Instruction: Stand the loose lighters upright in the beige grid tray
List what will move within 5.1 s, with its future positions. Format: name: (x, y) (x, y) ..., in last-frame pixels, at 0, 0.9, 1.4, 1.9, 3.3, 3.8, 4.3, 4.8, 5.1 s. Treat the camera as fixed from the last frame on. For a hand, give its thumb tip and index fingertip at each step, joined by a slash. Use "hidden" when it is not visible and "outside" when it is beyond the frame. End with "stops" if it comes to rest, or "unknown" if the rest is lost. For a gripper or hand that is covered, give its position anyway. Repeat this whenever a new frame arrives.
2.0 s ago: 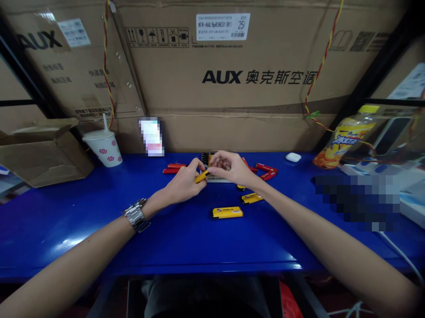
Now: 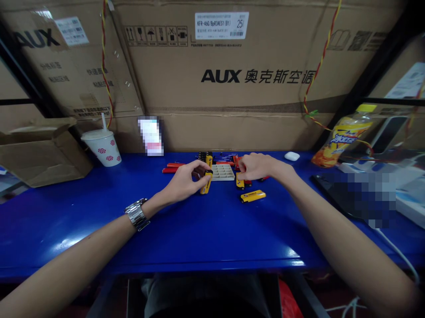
yellow lighter: (207, 183) (197, 164) (194, 168) (195, 171) (193, 166) (195, 166) (198, 170) (211, 165) (207, 166)
yellow lighter: (240, 181) (234, 174) (226, 155) (230, 162) (216, 162) (208, 162) hidden hidden hidden
left hand: (211, 177)/(211, 171) (206, 161)/(202, 171) (208, 165)/(196, 175) (209, 167)/(195, 178) (200, 170)/(193, 169) (201, 171)/(193, 170) (203, 177)/(202, 170) (195, 171)/(198, 162) (194, 171)/(194, 163)
right hand: (238, 177)/(245, 174) (240, 177)/(237, 174) (220, 158)/(221, 157) (226, 146)/(228, 166) (214, 156)/(214, 161) (211, 159)/(208, 158) (203, 164)/(205, 167) (215, 159)/(217, 160) (215, 165)/(212, 157)

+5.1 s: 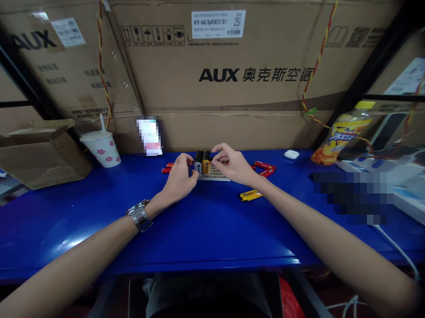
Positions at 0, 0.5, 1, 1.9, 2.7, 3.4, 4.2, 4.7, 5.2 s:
yellow lighter: (251, 195) (248, 192) (222, 164) hidden (209, 170) stops
red lighter: (167, 170) (167, 170) (167, 170) (167, 170) (167, 170) (167, 170) (185, 172) (187, 169) (188, 159)
red lighter: hidden hidden hidden hidden hidden hidden (245, 170) (245, 170) (235, 155)
left hand: (193, 171)/(193, 163) (200, 172)/(196, 170) (202, 173)/(199, 171) (202, 173)/(197, 172) (198, 172)/(198, 172) (193, 171)/(195, 171) (184, 175)/(185, 173) (185, 172)/(185, 174) (187, 163)/(188, 162)
right hand: (214, 165)/(211, 157) (247, 197)/(240, 191) (215, 168)/(221, 169) unknown

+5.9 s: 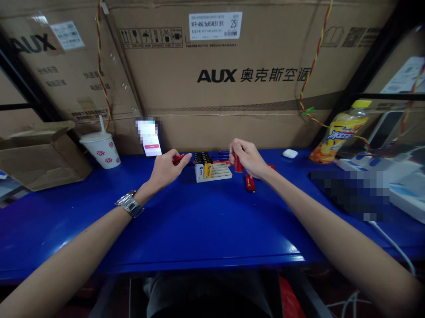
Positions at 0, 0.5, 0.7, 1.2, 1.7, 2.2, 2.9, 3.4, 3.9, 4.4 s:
red lighter: (179, 159) (180, 160) (180, 160) (180, 161) (177, 158) (177, 157) (181, 160) (183, 161) (184, 162) (200, 155)
red lighter: (238, 163) (233, 158) (234, 158) (238, 154) (241, 151) (240, 152) (226, 156) (215, 158) (213, 159) hidden
left hand: (190, 155)/(178, 164) (190, 156)/(177, 165) (191, 157)/(177, 165) (190, 159)/(177, 166) (187, 159)/(176, 162) (187, 158)/(177, 160) (186, 162)/(179, 162) (187, 163)/(181, 163) (190, 164)/(184, 164) (198, 165)/(195, 156)
right hand: (232, 141)/(232, 152) (229, 157)/(231, 150) (226, 159)/(227, 158) (236, 140)/(238, 155) (235, 151)/(241, 157) (228, 154)/(240, 157) (219, 148)/(223, 154) (214, 156)/(212, 158) (218, 156)/(211, 149) (209, 152)/(209, 154)

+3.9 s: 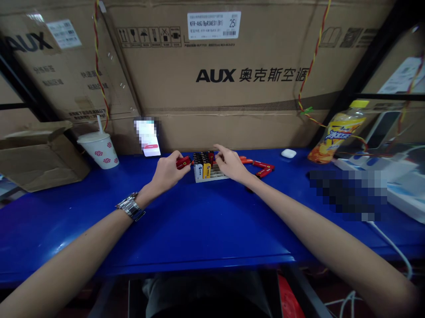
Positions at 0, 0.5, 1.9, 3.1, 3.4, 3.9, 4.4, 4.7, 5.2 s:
red lighter: (183, 163) (198, 155) (212, 159) stops
red lighter: (250, 184) (250, 184) (250, 184) (226, 186) (223, 184) (227, 172) (217, 175) (218, 174) (230, 159)
red lighter: (264, 172) (264, 172) (261, 174) (220, 171) (213, 177) (196, 165) (192, 163) (188, 162) (186, 166)
left hand: (189, 164)/(183, 164) (197, 165)/(194, 156) (189, 163)/(190, 163) (214, 190)/(220, 180) (211, 182)/(217, 183) (200, 166)/(200, 161) (199, 163)/(196, 168) (195, 158)/(195, 164) (188, 150)/(188, 174)
right hand: (217, 156)/(210, 149) (208, 152)/(208, 154) (265, 178)/(253, 171) (215, 177)/(210, 174) (212, 174)/(206, 169) (223, 175)/(217, 158) (212, 183)/(203, 177) (212, 162)/(207, 173) (218, 154)/(227, 167)

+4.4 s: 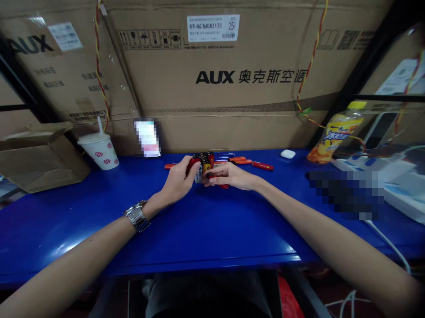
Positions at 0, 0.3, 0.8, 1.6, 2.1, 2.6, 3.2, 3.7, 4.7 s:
red lighter: (216, 176) (218, 174) (230, 159) (231, 159) (227, 159) (216, 164) (213, 163) stops
red lighter: (193, 163) (188, 163) (186, 167) (181, 166) (182, 165) (187, 163) (189, 164) (189, 166) (219, 160)
left hand: (199, 164)/(196, 168) (195, 159)/(195, 164) (188, 151)/(188, 175) (179, 155)/(182, 171) (178, 150)/(187, 170) (185, 152)/(190, 169) (188, 154)/(190, 171) (192, 156)/(191, 171) (197, 165)/(200, 161)
right hand: (212, 183)/(203, 178) (211, 163)/(207, 173) (218, 155)/(227, 168) (218, 159)/(228, 164) (227, 144)/(219, 158) (216, 157)/(215, 160) (215, 166)/(216, 161) (216, 160)/(220, 165) (224, 154)/(225, 160)

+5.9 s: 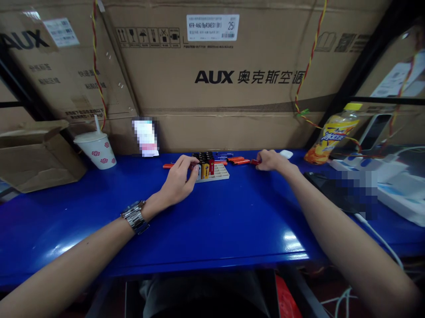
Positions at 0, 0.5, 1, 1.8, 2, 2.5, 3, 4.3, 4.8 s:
red lighter: (256, 163) (216, 161) (203, 171) (180, 161) (180, 160) (186, 162) (205, 167) (212, 170) (212, 170)
orange lighter: (169, 165) (169, 165) (169, 165) (169, 165) (169, 165) (169, 165) (169, 165) (182, 169) (181, 158)
orange lighter: (238, 161) (238, 161) (238, 161) (238, 161) (238, 161) (238, 161) hidden (240, 163) (237, 149)
left hand: (197, 167)/(200, 164) (206, 174)/(204, 169) (201, 169)/(201, 165) (189, 153)/(181, 166) (192, 157)/(181, 166) (199, 167)/(189, 165) (204, 176)/(203, 166) (181, 171)/(182, 169) (181, 153)/(180, 163)
right hand: (258, 167)/(259, 163) (220, 159)/(225, 156) (204, 174)/(204, 174) (212, 170)/(215, 175) (212, 173)/(214, 176) (210, 170)/(212, 174) (215, 160)/(215, 162) (241, 167)/(237, 164) (232, 145)/(235, 154)

